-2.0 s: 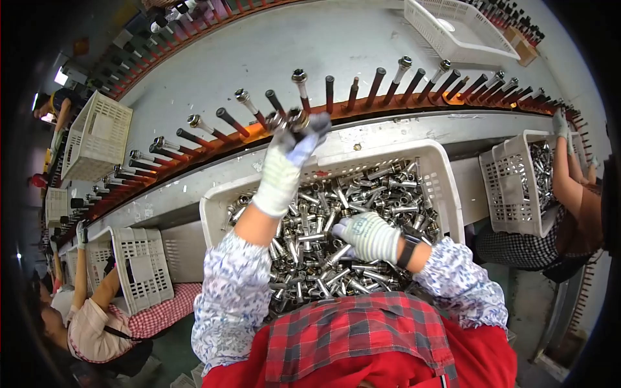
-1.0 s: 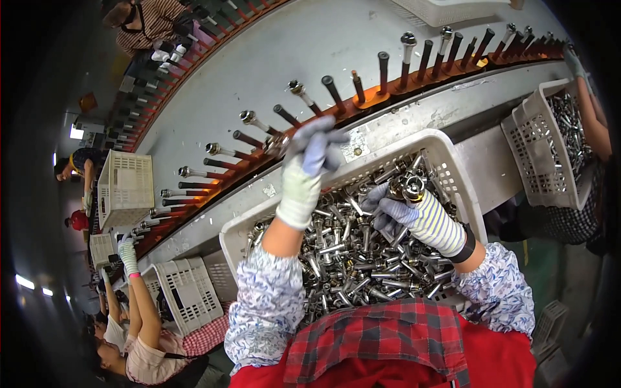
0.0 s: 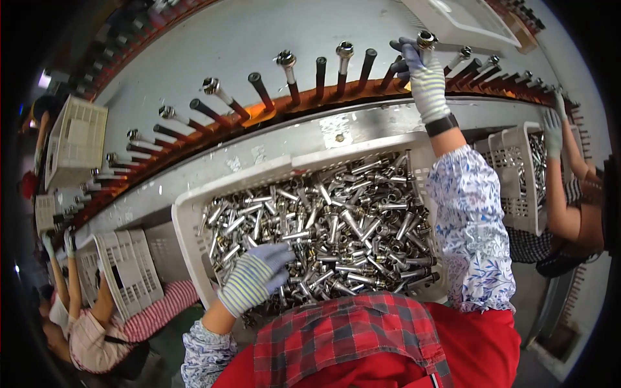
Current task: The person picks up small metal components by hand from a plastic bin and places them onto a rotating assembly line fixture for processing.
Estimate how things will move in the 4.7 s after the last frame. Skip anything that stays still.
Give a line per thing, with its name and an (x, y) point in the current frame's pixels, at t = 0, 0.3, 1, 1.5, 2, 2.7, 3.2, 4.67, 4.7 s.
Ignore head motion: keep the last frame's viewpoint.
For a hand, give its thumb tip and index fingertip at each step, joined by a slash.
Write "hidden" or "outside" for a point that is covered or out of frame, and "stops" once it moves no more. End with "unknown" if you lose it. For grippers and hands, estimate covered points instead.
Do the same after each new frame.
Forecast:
chrome flanged metal tube: (426, 47) (383, 48) hidden hidden hidden hidden hidden hidden hidden
chrome flanged metal tube: hidden hidden (434, 183) (396, 169) (440, 194) (471, 106) (370, 50) hidden hidden
bunch of chrome metal tubes: hidden hidden hidden hidden (292, 58) (205, 166) (261, 261) (279, 56) (278, 56)
left hand: (285, 273)/(291, 256) (295, 285)/(297, 273) (282, 210)/(275, 202) (256, 218)/(253, 211) (334, 63)/(332, 52) (240, 147)/(239, 126) (283, 250)/(286, 236) (316, 56)/(311, 49) (307, 51)/(301, 43)
right hand: (406, 43)/(400, 42) (368, 66)/(368, 58) (408, 193)/(388, 199) (391, 182)/(378, 182) (411, 189)/(389, 176) (442, 79)/(434, 67) (354, 69)/(361, 67) (368, 192)/(366, 168) (368, 191)/(365, 166)

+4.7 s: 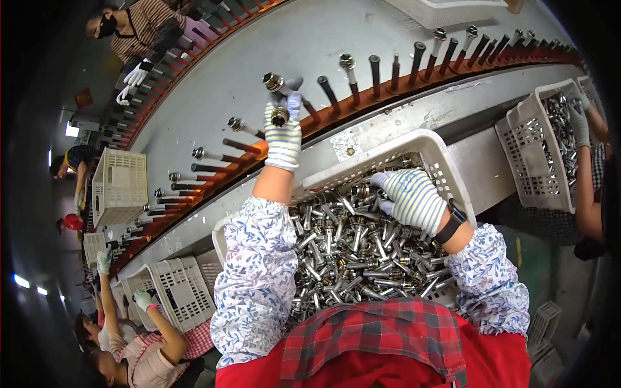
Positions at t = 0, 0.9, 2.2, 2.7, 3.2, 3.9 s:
bunch of chrome metal tubes: (278, 99) (208, 196) (338, 166) (235, 135) hidden hidden
chrome flanged metal tube: hidden (385, 184) (382, 194) (423, 83) (332, 75) hidden
left hand: (299, 90)/(295, 82) (227, 172)/(227, 158) (351, 174)/(347, 157) (254, 137)/(253, 132) (305, 256)/(308, 241) (357, 235)/(355, 228)
right hand: (383, 202)/(378, 180) (386, 195)/(380, 170) (377, 202)/(364, 173) (399, 88)/(401, 67) (323, 93)/(331, 86) (428, 292)/(405, 260)

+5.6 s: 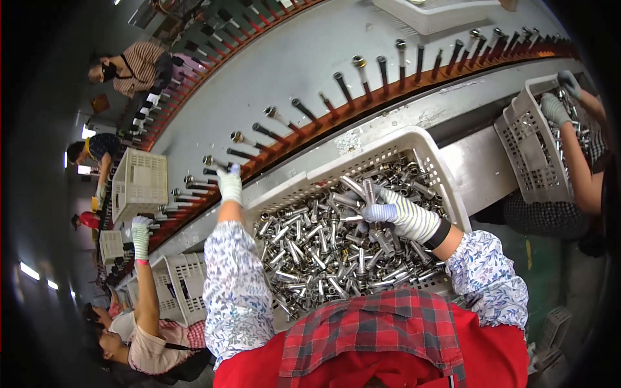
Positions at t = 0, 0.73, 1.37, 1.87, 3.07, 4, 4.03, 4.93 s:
bunch of chrome metal tubes: (217, 164) (262, 161) (228, 169) (240, 156) hidden hidden hidden hidden
bunch of chrome metal tubes: (357, 196) (375, 227) (393, 227) (385, 232) (378, 205) (408, 199) (403, 201) (318, 262)
left hand: (234, 164)/(220, 160) (269, 164)/(266, 153) (238, 161)/(237, 169) (256, 148)/(260, 139) (360, 233)/(356, 201) (214, 174)/(215, 170) (213, 175)/(214, 171) (303, 245)/(309, 235)
right hand: (364, 211)/(351, 197) (371, 232)/(355, 231) (395, 239)/(386, 228) (383, 213)/(380, 218) (381, 191)/(371, 189) (417, 182)/(401, 184) (413, 185)/(398, 188) (320, 257)/(313, 265)

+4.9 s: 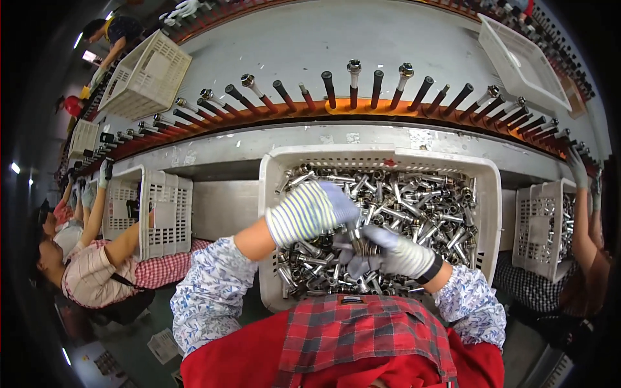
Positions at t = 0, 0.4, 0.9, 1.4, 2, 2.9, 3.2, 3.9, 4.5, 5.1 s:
bunch of chrome metal tubes: (357, 238) (435, 132) (352, 67) hidden hidden hidden hidden hidden hidden hidden
chrome flanged metal tube: (353, 221) (243, 91) hidden hidden hidden hidden hidden hidden hidden hidden
bunch of chrome metal tubes: hidden hidden hidden hidden (334, 69) (242, 98) hidden hidden hidden hidden
bunch of chrome metal tubes: hidden hidden hidden hidden hidden (368, 209) (391, 200) (400, 206) (415, 223) (436, 207)
bunch of chrome metal tubes: hidden hidden hidden hidden hidden hidden hidden (245, 115) (201, 99) (218, 107)
left hand: (343, 212)/(353, 204) (256, 98)/(253, 90) (289, 172)/(296, 164) (330, 215)/(323, 213) (348, 86)/(345, 77) (256, 99)/(245, 89) (356, 217)/(356, 189) (276, 117)/(280, 111) (214, 87)/(215, 82) (229, 90)/(238, 84)
right hand: (369, 234)/(343, 239) (412, 126)/(404, 119) (341, 77)/(346, 76) (367, 216)/(353, 202) (363, 214)/(353, 202) (378, 209)/(374, 194) (406, 186)/(398, 186) (379, 210)/(375, 197) (390, 217)/(384, 216) (402, 199)/(395, 195)

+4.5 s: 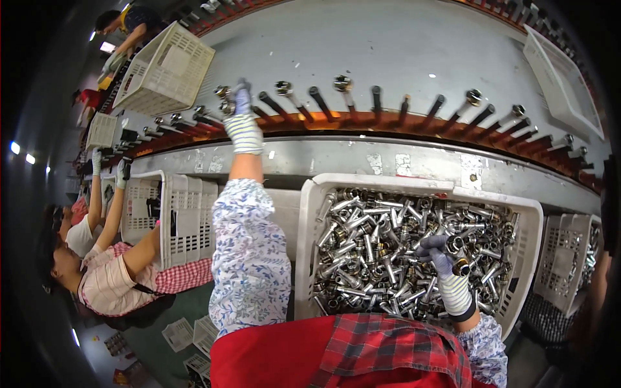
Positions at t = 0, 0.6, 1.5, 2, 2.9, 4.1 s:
bunch of chrome metal tubes: (458, 256) (480, 242) (455, 130) (519, 181) hidden hidden
bunch of chrome metal tubes: (226, 101) (248, 114) hidden hidden hidden hidden
chrome flanged metal tube: hidden hidden hidden hidden outside (350, 57)
left hand: (240, 87)/(241, 81) (260, 95)/(269, 85) (309, 188)/(313, 170) (339, 219)/(350, 217) outside (368, 66)/(372, 66)
right hand: (434, 249)/(427, 245) (449, 231)/(441, 223) (411, 138)/(401, 126) (489, 162)/(484, 144) (347, 138)/(348, 121) (512, 168)/(518, 146)

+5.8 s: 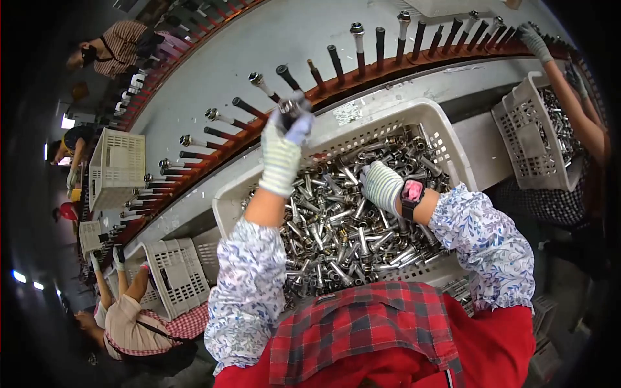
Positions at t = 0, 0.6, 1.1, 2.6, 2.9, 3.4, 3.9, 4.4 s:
chrome flanged metal tube: (290, 107) (230, 106) hidden hidden hidden hidden hidden hidden
chrome flanged metal tube: hidden (351, 181) (331, 39) hidden hidden hidden hidden hidden
chrome flanged metal tube: hidden hidden hidden hidden (327, 94) (315, 47) hidden hidden
chrome flanged metal tube: hidden hidden hidden hidden hidden hidden (468, 96) (373, 29)
left hand: (308, 115)/(302, 98) (241, 119)/(237, 109) (348, 266)/(351, 250) (328, 229)/(329, 206) (348, 108)/(343, 95) (328, 54)/(325, 47) (324, 138)/(318, 115) (359, 266)/(363, 255)
right hand: (373, 192)/(374, 189) (360, 185)/(353, 174) (318, 48)/(319, 51) (391, 201)/(393, 201) (408, 209)/(401, 202) (425, 204)/(422, 197) (453, 96)/(433, 93) (362, 44)/(365, 46)

